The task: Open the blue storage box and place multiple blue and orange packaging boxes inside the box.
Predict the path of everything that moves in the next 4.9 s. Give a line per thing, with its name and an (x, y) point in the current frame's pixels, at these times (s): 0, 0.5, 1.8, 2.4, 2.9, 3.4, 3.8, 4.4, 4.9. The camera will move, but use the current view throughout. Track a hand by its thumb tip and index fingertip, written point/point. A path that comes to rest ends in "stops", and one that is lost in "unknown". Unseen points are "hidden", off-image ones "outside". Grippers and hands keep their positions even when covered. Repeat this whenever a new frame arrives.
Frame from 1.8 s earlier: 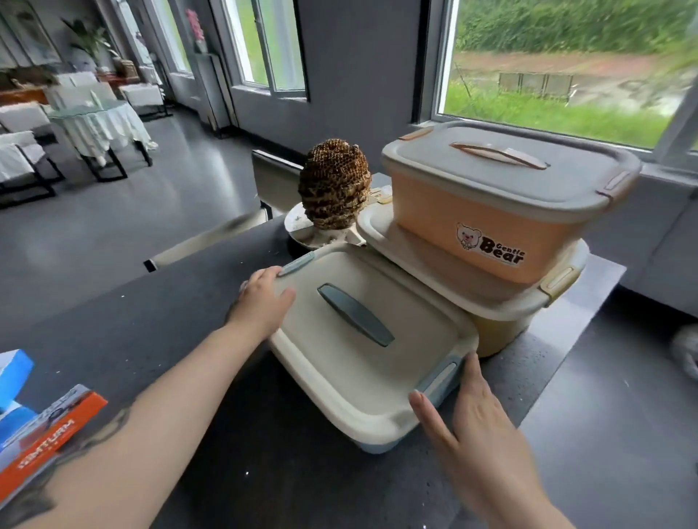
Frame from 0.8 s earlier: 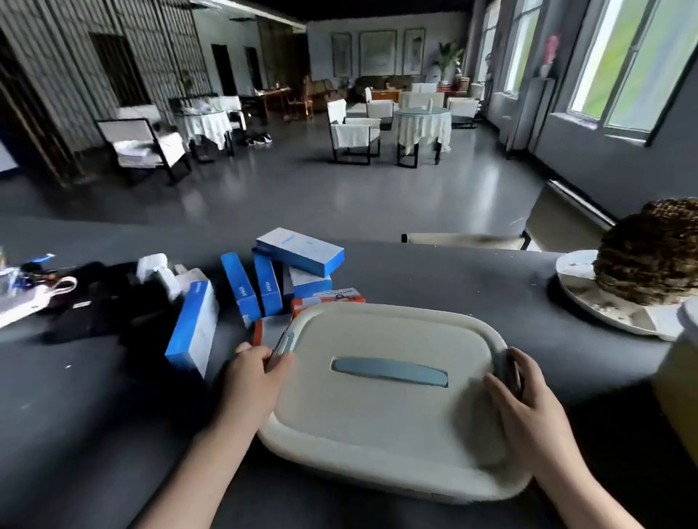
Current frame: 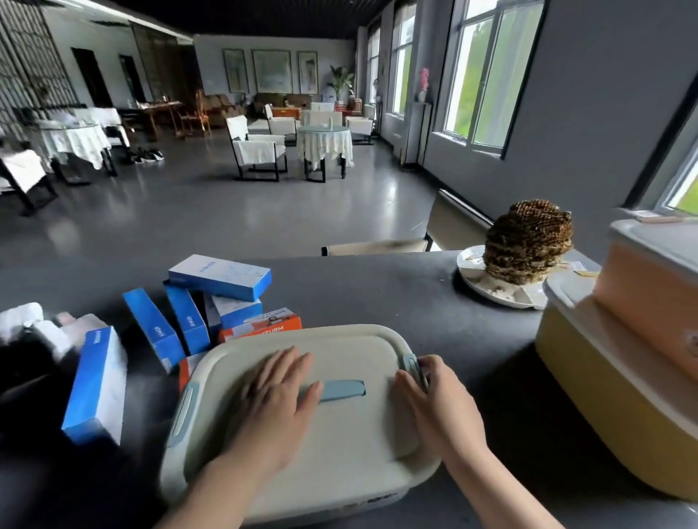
cream lid with blue handle: (311, 414) (311, 414) (300, 422) (536, 414) (543, 484) (524, 480) (443, 381) stops
left hand: (314, 385)/(310, 342) (318, 382)/(311, 349) (186, 380)/(182, 364) (404, 408)/(386, 354) (439, 446)/(432, 373) (441, 437)/(429, 376) (302, 397)/(294, 371) (171, 426)/(146, 395) (115, 371)/(79, 352)
right hand: (400, 368)/(413, 367) (426, 364)/(424, 364) (297, 397)/(307, 392) (546, 382)/(548, 386) (536, 447)/(548, 461) (514, 447)/(528, 446) (399, 414)/(424, 374) (361, 377)/(385, 361) (219, 308)/(222, 276)

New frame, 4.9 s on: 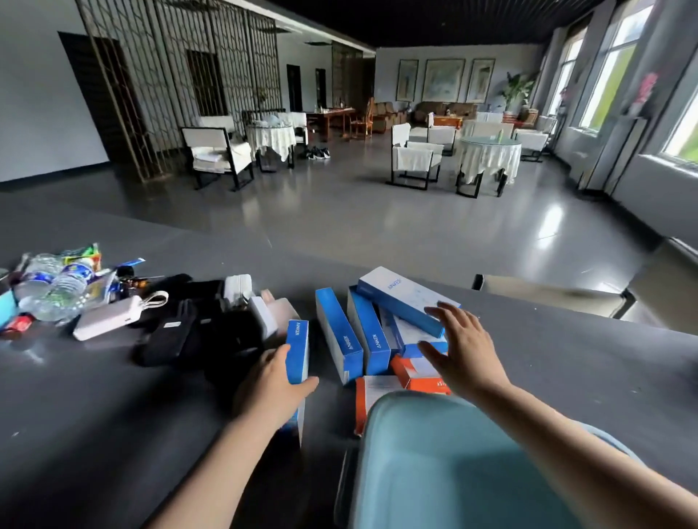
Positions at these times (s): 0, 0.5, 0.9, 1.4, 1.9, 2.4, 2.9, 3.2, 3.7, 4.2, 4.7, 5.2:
blue and white Anker box: (406, 299) (396, 292) (418, 292) (480, 481) (455, 506) outside outside outside outside hidden hidden hidden
blue and white Anker box: (297, 376) (298, 372) (316, 342) (339, 330) (367, 337) (471, 391) (495, 478) (466, 482) (452, 477) (456, 463) stops
blue and white Anker box: (339, 334) (339, 334) (339, 334) (339, 334) (339, 334) (339, 334) (339, 334) (339, 334) (339, 334) (339, 334) (325, 332) (337, 268)
blue and white Anker box: (369, 329) (369, 329) (369, 329) (369, 329) (369, 329) (369, 329) (369, 329) (369, 329) (369, 329) (369, 329) (364, 326) (429, 277)
left hand: (317, 375)/(290, 343) (297, 369)/(293, 334) (307, 343)/(304, 306) (337, 346)/(326, 303) (363, 356)/(354, 309) (487, 419)/(456, 353) (398, 414)/(385, 377) (382, 414)/(389, 384) (389, 416)/(391, 383) (357, 321)/(340, 299) (335, 328)/(324, 303) (333, 283)/(332, 241)
right hand: (420, 343)/(427, 307) (390, 302)/(410, 273) (412, 301)/(435, 263) outside/(468, 423) outside/(436, 446) (480, 371)/(486, 364) (490, 513)/(493, 417) outside/(451, 439) (444, 524)/(428, 435) (387, 324)/(393, 313) (361, 330)/(371, 304) (446, 298)/(447, 257)

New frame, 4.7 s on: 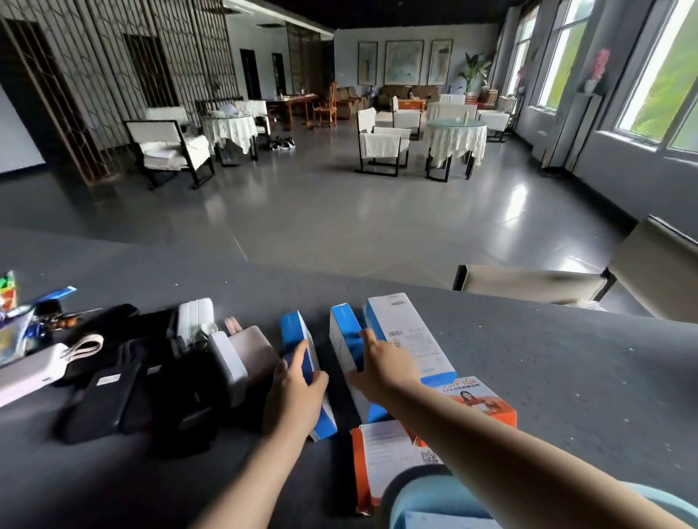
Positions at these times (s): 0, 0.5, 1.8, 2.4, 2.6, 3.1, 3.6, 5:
blue and white Anker box: (308, 373) (326, 327) outside outside outside outside outside outside
blue and white Anker box: (354, 360) (448, 320) outside outside outside outside outside hidden
left hand: (319, 368)/(303, 336) (314, 336)/(307, 278) outside/(417, 477) outside/(459, 494) outside/(457, 489) outside/(455, 488) outside outside/(423, 504)
right hand: (352, 366)/(361, 331) (471, 345)/(467, 288) outside outside outside outside outside/(632, 484) outside

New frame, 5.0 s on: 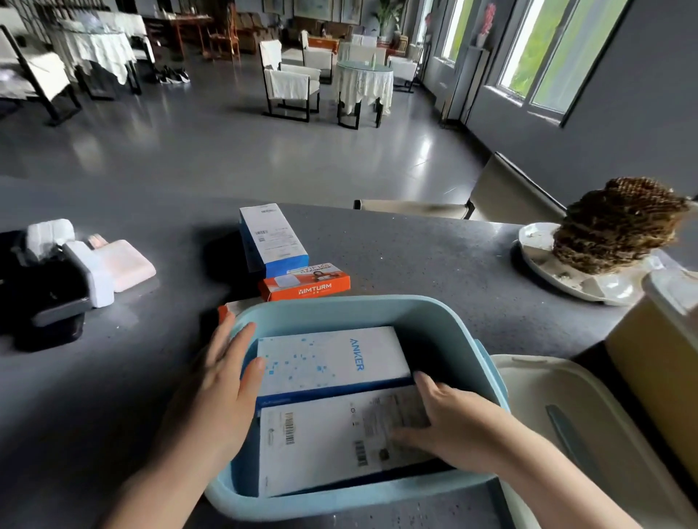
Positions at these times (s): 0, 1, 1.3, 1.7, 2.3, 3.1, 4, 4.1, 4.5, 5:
blue and white Anker box: (273, 239) (273, 239) (273, 239) (263, 231) (327, 233) (350, 282) (319, 358) (325, 355) stops
blue and white Anker box: (254, 262) (254, 262) (254, 262) (254, 262) (268, 242) (209, 245) (242, 304) (256, 300) (339, 319) (361, 334)
left hand: (258, 356)/(252, 321) (255, 353)/(248, 314) (226, 322)/(220, 299) (233, 242)/(233, 231) (300, 249)/(253, 224) (227, 273)/(185, 207) (254, 360)/(209, 272) (268, 364)/(219, 274) (357, 374)/(302, 279) (359, 428)/(329, 336)
right hand: (389, 427)/(412, 369) (375, 429)/(408, 403) (353, 369)/(374, 319) (250, 246)/(282, 216) (318, 241)/(347, 222) (368, 321)/(374, 261) (337, 386)/(317, 349) (341, 361)/(328, 339) (363, 326)/(357, 296) (330, 362)/(368, 277)

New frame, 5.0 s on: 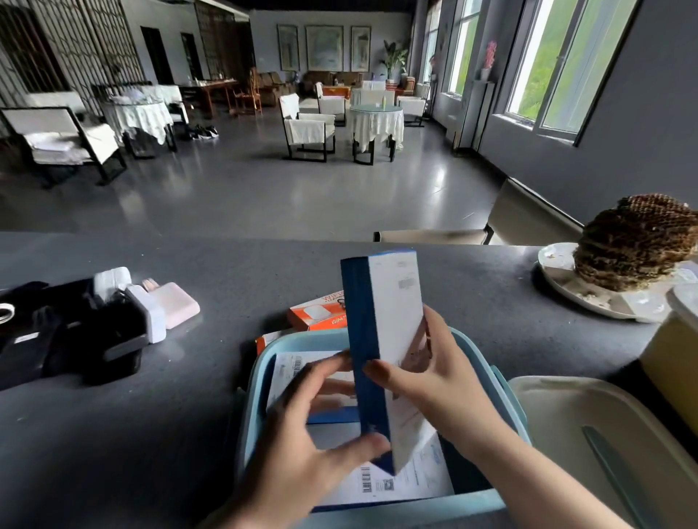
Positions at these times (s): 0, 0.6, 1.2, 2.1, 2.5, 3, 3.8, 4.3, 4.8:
blue and white Anker box: (387, 354) (347, 457) (379, 447) stops
left hand: (391, 437)/(359, 356) (301, 375)/(308, 355) (372, 398)/(363, 370) (366, 405)/(356, 367) (371, 408)/(365, 375) (370, 402)/(367, 371) (374, 403)/(386, 358) (371, 404)/(368, 371) (369, 405)/(365, 374)
right hand: (362, 377)/(390, 304) (353, 489)/(326, 406) (420, 373)/(421, 363) (432, 372)/(416, 375) (431, 374)/(425, 381) (427, 365)/(425, 378) (444, 400)/(412, 388) (421, 356)/(415, 369) (423, 363)/(426, 376)

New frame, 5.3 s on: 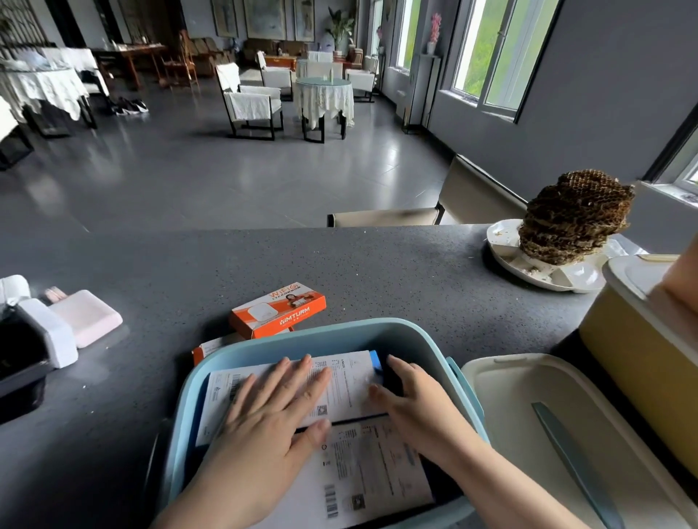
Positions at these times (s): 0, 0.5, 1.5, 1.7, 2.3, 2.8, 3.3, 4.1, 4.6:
orange Aimturm box: (278, 310) (278, 310) (278, 310) (270, 308) (293, 304) (340, 237) (433, 386) (395, 356) (390, 369)
orange and white box with QR codes: (214, 347) (214, 347) (214, 347) (214, 347) (232, 340) (204, 223) (300, 283) (315, 309) (326, 310)
left hand: (328, 417)/(329, 372) (322, 406)/(326, 363) (224, 306)/(233, 295) (241, 342)/(234, 322) (233, 341)/(215, 330) (193, 239)/(184, 213) (275, 294)/(276, 261) (293, 310)/(296, 282) (305, 313)/(309, 285)
right hand: (369, 378)/(371, 375) (386, 390)/(371, 380) (309, 290)/(307, 269) (272, 307)/(263, 270) (279, 322)/(277, 285) (314, 236)/(352, 213) (427, 364)/(425, 297) (393, 362)/(393, 315) (388, 368)/(396, 333)

